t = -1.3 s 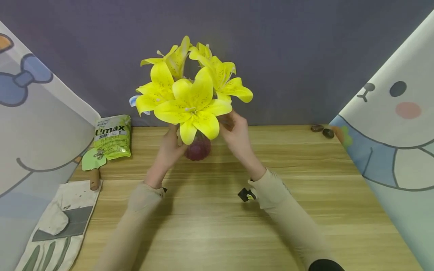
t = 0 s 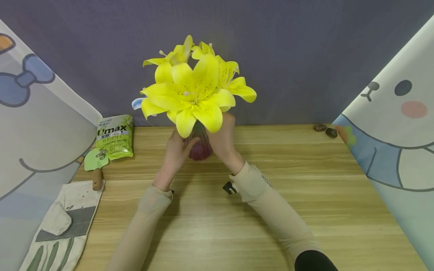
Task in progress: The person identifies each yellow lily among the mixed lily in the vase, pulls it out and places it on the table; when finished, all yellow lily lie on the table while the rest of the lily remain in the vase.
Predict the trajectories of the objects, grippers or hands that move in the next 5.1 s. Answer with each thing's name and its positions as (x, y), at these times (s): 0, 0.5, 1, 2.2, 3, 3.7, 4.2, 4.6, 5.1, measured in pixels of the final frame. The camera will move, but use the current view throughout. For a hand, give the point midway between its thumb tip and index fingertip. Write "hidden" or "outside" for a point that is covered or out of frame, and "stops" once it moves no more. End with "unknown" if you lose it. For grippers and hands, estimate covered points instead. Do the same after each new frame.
yellow lily: (192, 99) (193, 96) (201, 92) hidden (266, 81) (278, 72) (288, 61) (283, 66) (295, 84)
right hand: (201, 113) (204, 114) (205, 105) unknown

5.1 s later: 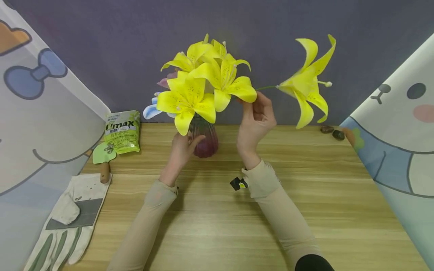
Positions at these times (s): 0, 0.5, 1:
yellow lily: (304, 84) (297, 60) (275, 42)
right hand: (248, 89) (244, 80) (230, 71)

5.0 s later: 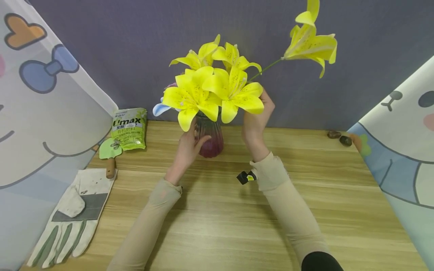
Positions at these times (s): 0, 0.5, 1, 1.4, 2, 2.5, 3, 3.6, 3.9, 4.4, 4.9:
yellow lily: (307, 44) (340, 35) (365, 46) (407, 53) (292, 79) (246, 124) (234, 129) (233, 129) (226, 127) stops
right hand: (246, 83) (262, 66) (286, 64) (320, 63) (270, 124) (248, 163) (238, 164) (232, 163) (234, 155) (240, 107) (228, 105)

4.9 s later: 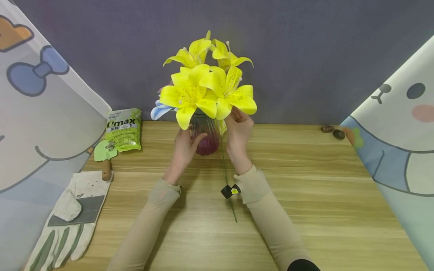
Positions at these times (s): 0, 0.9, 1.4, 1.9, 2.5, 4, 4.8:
yellow lily: (228, 91) (240, 86) (260, 73) (258, 64) (258, 63) (350, 35) (255, 120)
right hand: (224, 103) (222, 96) (235, 87) (235, 82) (235, 79) (309, 65) (257, 138)

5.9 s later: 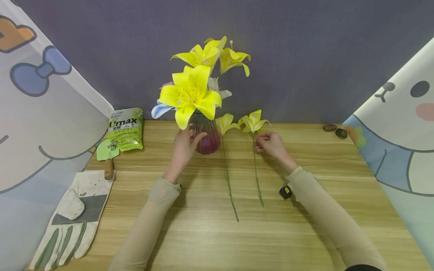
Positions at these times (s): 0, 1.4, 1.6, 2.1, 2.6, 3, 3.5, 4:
yellow lily: (189, 95) (189, 95) (189, 95) (190, 97) (211, 85) (228, 71) (223, 57) (223, 61)
right hand: (257, 138) (200, 108) (198, 106) (196, 106) (204, 101) (212, 89) (212, 83) (209, 84)

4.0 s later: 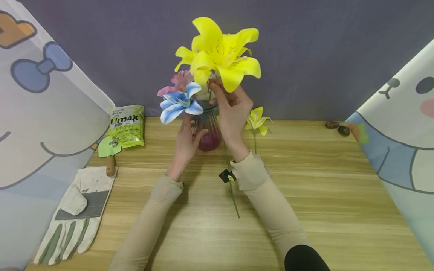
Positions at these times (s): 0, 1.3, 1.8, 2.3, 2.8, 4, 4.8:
yellow lily: (224, 57) (345, 22) (402, 28) (318, 71) (292, 113) (284, 120) (284, 120)
right hand: (210, 80) (296, 41) (348, 39) (310, 93) (293, 130) (292, 126) (219, 90)

